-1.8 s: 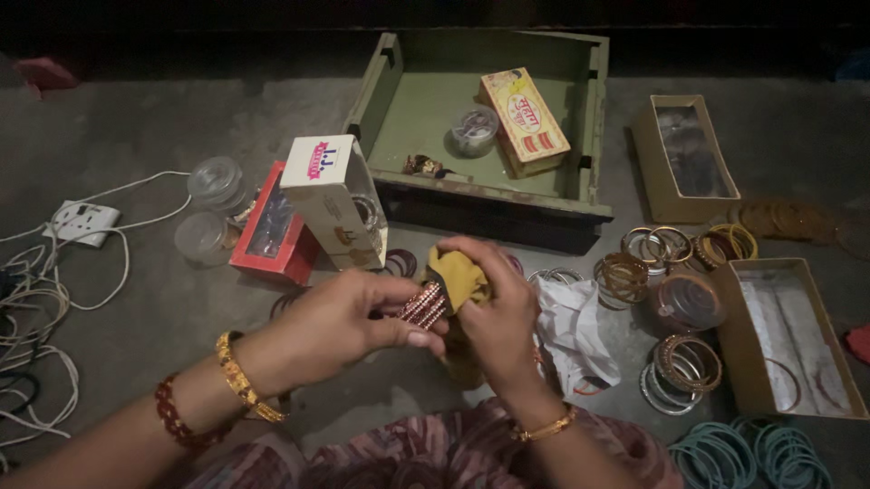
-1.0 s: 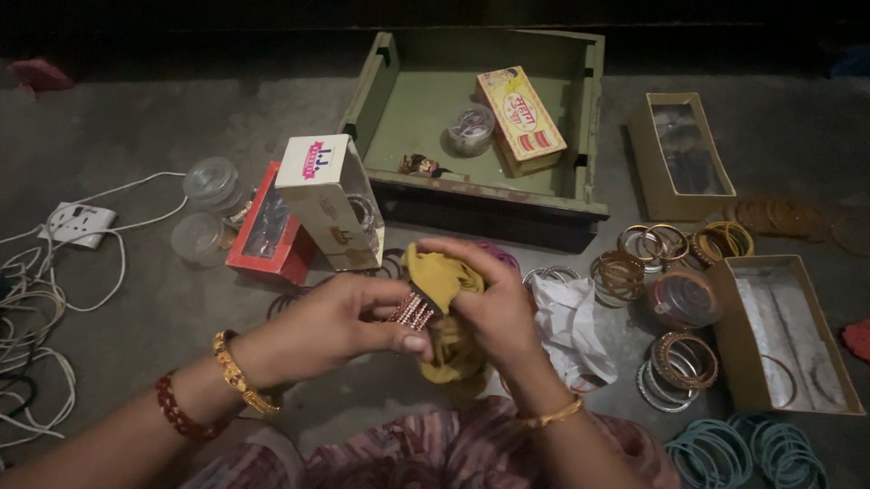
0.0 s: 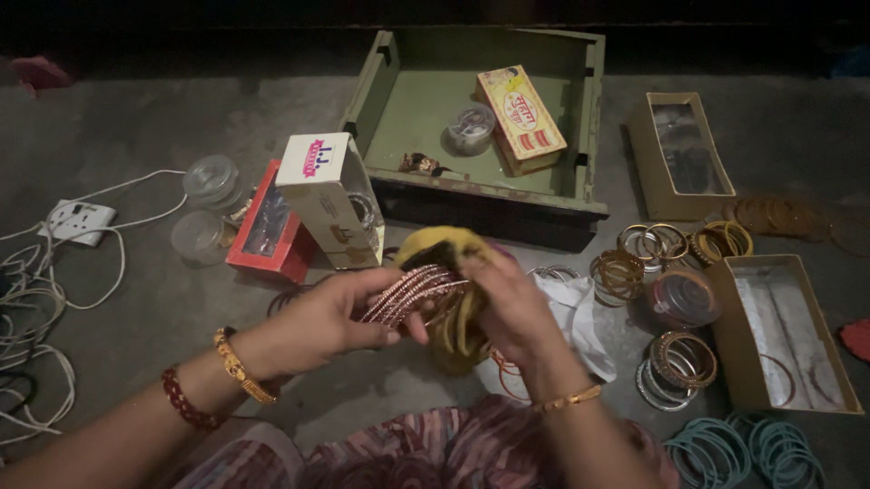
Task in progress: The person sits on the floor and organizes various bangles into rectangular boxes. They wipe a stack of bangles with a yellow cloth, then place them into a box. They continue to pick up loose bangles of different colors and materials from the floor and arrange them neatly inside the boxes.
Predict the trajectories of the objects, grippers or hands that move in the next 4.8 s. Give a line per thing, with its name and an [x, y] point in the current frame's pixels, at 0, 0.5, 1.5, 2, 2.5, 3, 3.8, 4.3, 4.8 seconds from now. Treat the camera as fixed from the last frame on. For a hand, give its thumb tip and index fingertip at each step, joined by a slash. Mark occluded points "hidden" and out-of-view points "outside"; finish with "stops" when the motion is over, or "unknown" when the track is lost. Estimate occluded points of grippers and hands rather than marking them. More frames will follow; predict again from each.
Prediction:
stack of sparkly copper-red bangles: [411, 295] [410, 312] [420, 308] [393, 309] [382, 297] [380, 292] [379, 285] [414, 295] [436, 309]
yellow cloth: [451, 285] [433, 287] [460, 289] [444, 329] [448, 337] [445, 330] [449, 344] stops
left hand: [398, 340]/[429, 303] [413, 330]/[427, 333] [421, 359]/[449, 313] [391, 344]/[411, 317] [380, 312]/[397, 296] [372, 309]/[388, 286] [367, 304]/[386, 287] [378, 295]/[388, 272] [329, 203]/[344, 178]
right hand: [467, 262]/[452, 251] [447, 279]/[433, 259] [456, 250]/[440, 254] [461, 301]/[452, 274] [432, 306]/[437, 295] [458, 294]/[451, 273] [420, 315]/[411, 251] [431, 286]/[427, 271] [429, 300]/[429, 304]

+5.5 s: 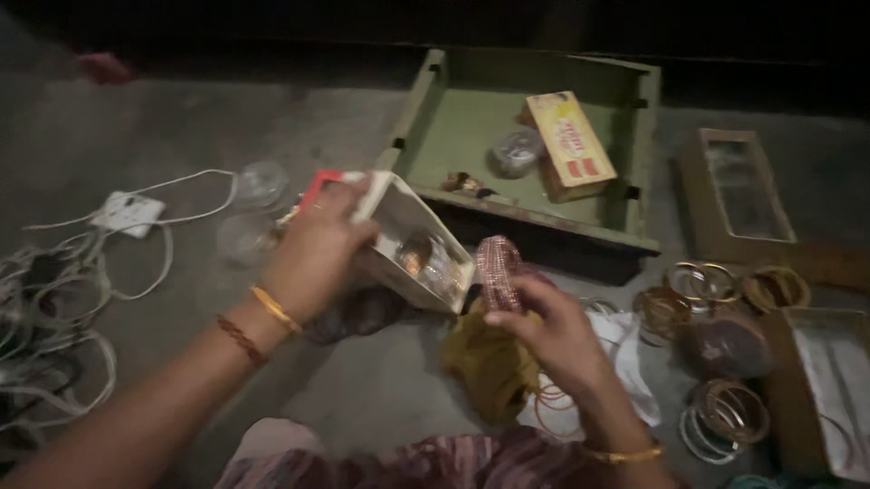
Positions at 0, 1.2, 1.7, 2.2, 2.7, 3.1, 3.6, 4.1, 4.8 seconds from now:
stack of sparkly copper-red bangles: [499, 277] [464, 311] [459, 314] [452, 314] [449, 314] [446, 320] [408, 333] [391, 323] [372, 347]
white cardboard bangle box: [412, 242] [403, 313] [400, 315] [400, 317] [401, 313] [400, 314] [399, 313] [394, 316] [404, 357]
left hand: [363, 251]/[369, 239] [359, 328]/[362, 308] [365, 331]/[360, 310] [366, 334]/[365, 311] [369, 331]/[376, 304] [369, 328]/[378, 302] [365, 320]/[370, 308] [355, 325]/[360, 302] [347, 356]/[351, 332]
right hand: [491, 320]/[491, 291] [459, 350]/[461, 326] [463, 356]/[446, 308] [458, 353]/[452, 329] [457, 351]/[446, 323] [454, 356]/[443, 328] [439, 360]/[422, 341] [417, 339]/[395, 327] [384, 365]/[376, 347]

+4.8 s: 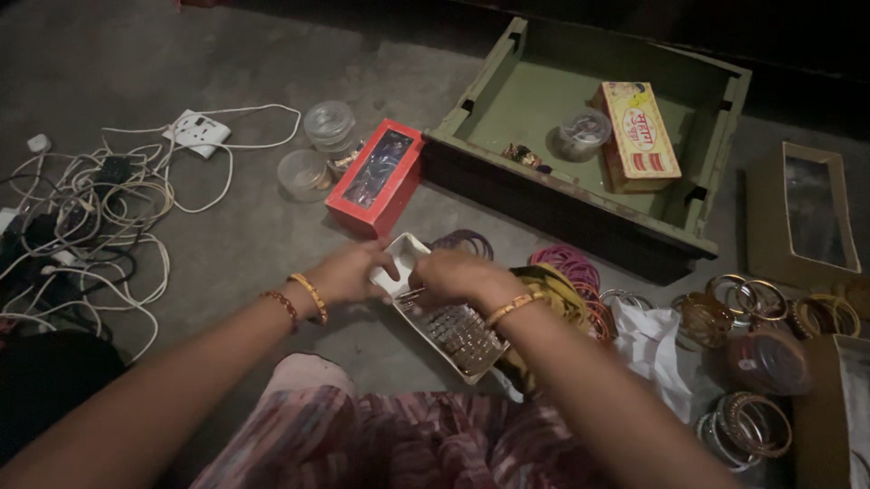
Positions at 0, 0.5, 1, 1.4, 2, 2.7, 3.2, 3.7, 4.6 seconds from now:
stack of sparkly copper-red bangles: [413, 295] [436, 298] [434, 301] [430, 324] [433, 328] [437, 350] stops
white cardboard bangle box: [438, 312] [440, 311] [433, 319] [435, 328] [436, 333] [439, 359] stops
bunch of dark purple bangles: [459, 247] [459, 247] [459, 247] [459, 247] [459, 247] [441, 250] [408, 251] [417, 232] [426, 223]
left hand: [385, 301]/[392, 279] [430, 319]/[424, 297] [430, 321]/[429, 313] [438, 323]/[440, 325] [439, 322]/[445, 326] [406, 258]/[393, 270] [371, 304]/[360, 282] [405, 287]/[379, 262] [400, 289]/[400, 264]
right hand: [421, 314]/[415, 297] [479, 285]/[472, 271] [495, 322]/[493, 326] [508, 317]/[486, 302] [502, 317]/[494, 317] [477, 267]/[478, 262] [449, 276]/[451, 264] [429, 264]/[441, 260] [444, 256]/[442, 257]

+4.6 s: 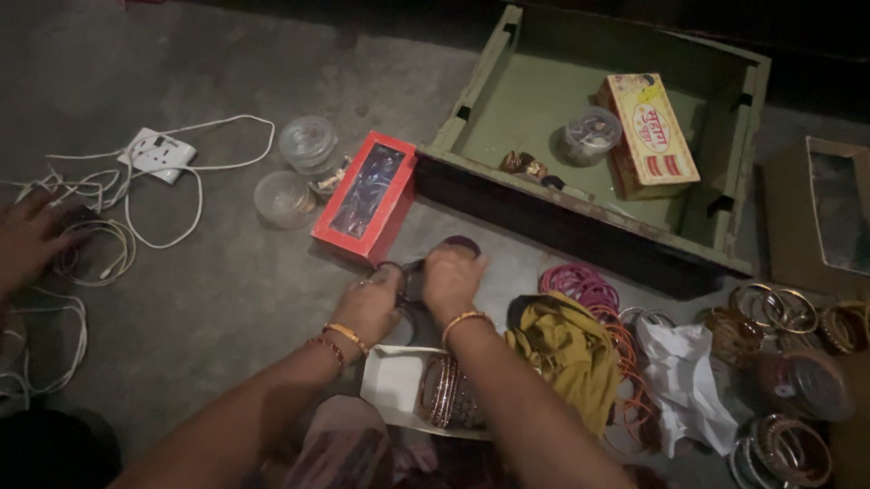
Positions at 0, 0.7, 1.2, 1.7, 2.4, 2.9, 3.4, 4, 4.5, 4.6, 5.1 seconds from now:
white cardboard bangle box: [432, 393] [432, 393] [432, 393] [432, 393] [438, 377] [434, 372] [438, 348] [444, 344] [438, 329] [435, 325] [434, 322]
bunch of dark purple bangles: [426, 272] [513, 299] [530, 367] [528, 427] [421, 419] [424, 402] [435, 393] [433, 372] [421, 358] [415, 359] [410, 354]
left hand: [395, 311]/[393, 284] [441, 272]/[440, 287] [468, 306]/[476, 306] [456, 324]/[461, 311] [412, 384]/[411, 367] [420, 374]/[419, 355] [432, 360]/[430, 349] [438, 355]/[435, 341] [434, 329]/[429, 321] [428, 312]/[425, 311] [418, 301]/[405, 315]
right hand: [441, 269]/[438, 270] [507, 288]/[510, 264] [495, 349]/[503, 305] [480, 372]/[487, 336] [485, 390]/[477, 360] [502, 442]/[477, 346] [492, 410]/[478, 326] [500, 411]/[500, 308] [494, 393]/[500, 310] [488, 386]/[496, 308] [482, 401]/[498, 300]

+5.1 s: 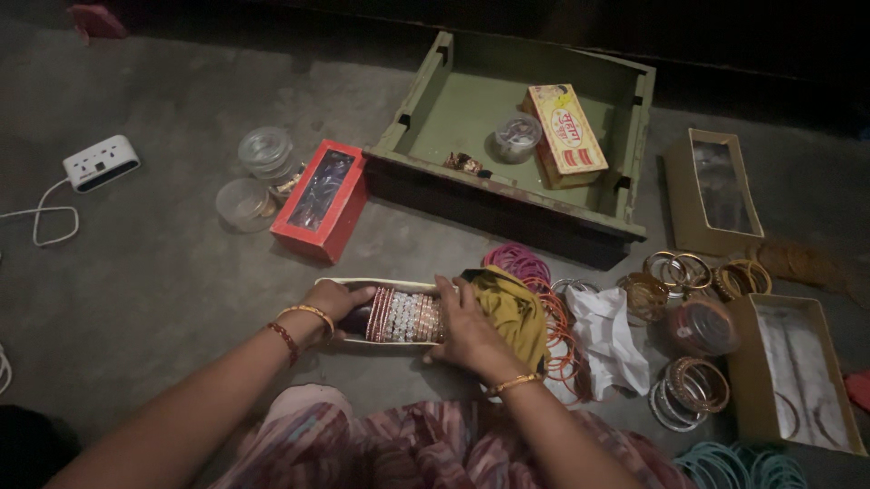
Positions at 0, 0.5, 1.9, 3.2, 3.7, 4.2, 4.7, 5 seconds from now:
stack of gold bangles: [643, 296] [643, 296] hidden [437, 274] [309, 276] [308, 293] [328, 307] [332, 299]
left hand: [372, 288]/[361, 304] [372, 277]/[358, 295] [337, 277]/[325, 277] [334, 299]/[330, 311] [326, 332]/[329, 334] [303, 316]/[305, 284] [329, 318]/[326, 312] [329, 316]/[320, 292]
right hand: [428, 364]/[439, 276] [427, 356]/[440, 271] [636, 309]/[641, 307] [436, 300]/[429, 280] [322, 299]/[317, 289] [328, 317]/[324, 317] [339, 320]/[326, 311] [340, 302]/[325, 281]

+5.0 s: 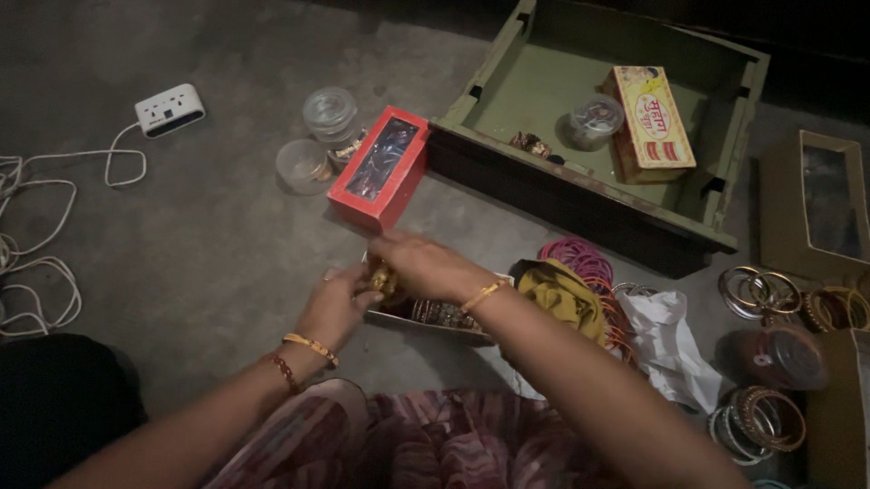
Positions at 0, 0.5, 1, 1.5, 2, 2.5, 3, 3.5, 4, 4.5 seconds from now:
stack of gold bangles: [383, 281] [385, 279] [373, 284] [375, 293] [375, 291] [372, 294] [374, 290] [369, 298] [374, 298] [371, 307]
left hand: [377, 297]/[370, 272] [398, 309]/[372, 266] [383, 287]/[367, 280] [369, 291]/[353, 284] [374, 292]/[355, 277] [368, 292]/[353, 291] [367, 291]/[349, 287] [368, 299]/[349, 301] [374, 300]/[349, 280] [351, 267]/[364, 278]
right hand: [390, 285]/[377, 262] [425, 285]/[422, 272] [400, 313]/[393, 281] [398, 308]/[386, 275] [412, 308]/[389, 279] [395, 305]/[382, 290] [383, 317]/[392, 268] [375, 316]/[390, 272] [401, 286]/[396, 258] [361, 355]/[366, 293]

